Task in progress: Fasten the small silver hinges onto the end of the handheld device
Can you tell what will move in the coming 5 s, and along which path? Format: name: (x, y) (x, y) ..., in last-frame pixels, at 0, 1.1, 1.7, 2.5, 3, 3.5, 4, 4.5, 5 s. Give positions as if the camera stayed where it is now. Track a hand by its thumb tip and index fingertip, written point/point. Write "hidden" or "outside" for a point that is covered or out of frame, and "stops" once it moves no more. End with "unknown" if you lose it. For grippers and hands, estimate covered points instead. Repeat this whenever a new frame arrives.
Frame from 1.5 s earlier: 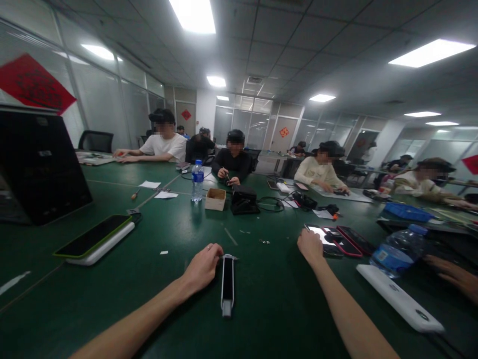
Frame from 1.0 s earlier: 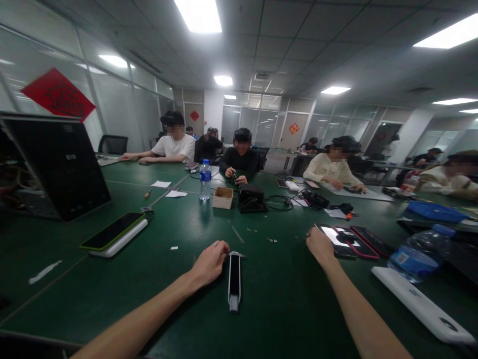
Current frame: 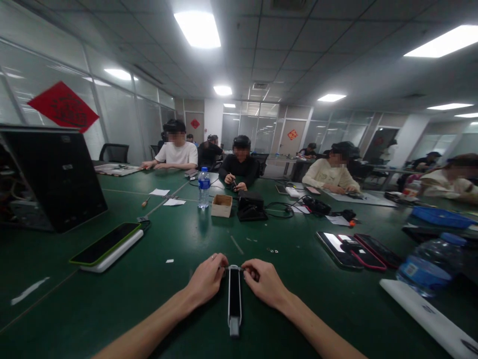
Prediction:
small silver hinge: (243, 268) (249, 274) stops
right hand: (246, 272)/(241, 269) (250, 273)/(244, 267) (278, 250)/(275, 246) (250, 266)/(244, 267) (253, 271)/(248, 272) (251, 271)/(247, 269) (252, 269)/(248, 271) (257, 270)/(254, 270) (263, 277)/(260, 279)

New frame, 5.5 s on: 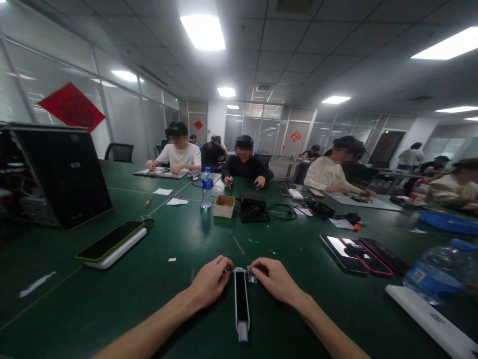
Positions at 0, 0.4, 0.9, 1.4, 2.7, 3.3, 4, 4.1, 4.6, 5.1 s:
right hand: (253, 269)/(248, 272) (251, 268)/(247, 271) (251, 273)/(247, 272) (252, 274)/(248, 271) (247, 261)/(243, 265) (241, 267)/(236, 267) (294, 241)/(297, 236) (305, 238)/(312, 234) (308, 233)/(322, 229) (306, 233)/(324, 231)

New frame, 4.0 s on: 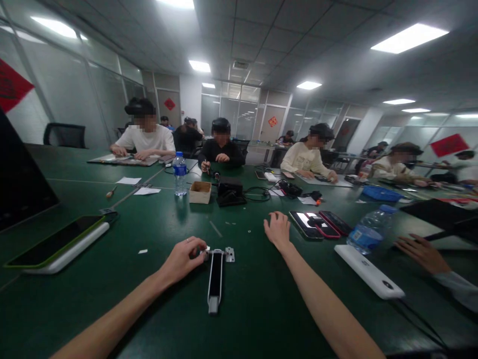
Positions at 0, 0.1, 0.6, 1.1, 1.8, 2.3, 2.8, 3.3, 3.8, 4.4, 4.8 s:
right hand: (266, 220)/(269, 215) (276, 217)/(282, 212) (278, 212)/(291, 207) (277, 212)/(292, 209) (278, 213)/(286, 206) (278, 213)/(285, 207) (279, 212)/(292, 209) (278, 212)/(292, 209) (277, 213)/(283, 207) (277, 213)/(290, 209) (277, 212)/(292, 210)

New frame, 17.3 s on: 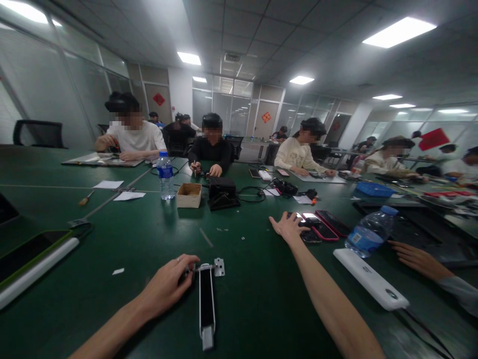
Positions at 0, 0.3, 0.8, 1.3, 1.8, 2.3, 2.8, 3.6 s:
left hand: (190, 274)/(199, 265) (190, 274)/(199, 265) (191, 273)/(199, 264) (190, 273)/(199, 264) (190, 274)/(199, 264) (191, 276)/(193, 274) stops
right hand: (272, 216)/(287, 213) (272, 216)/(283, 211) (272, 217)/(280, 212) (271, 216)/(279, 212) (270, 218)/(274, 210) (230, 256)/(230, 254) (218, 274)/(219, 269) (245, 242)/(244, 239)

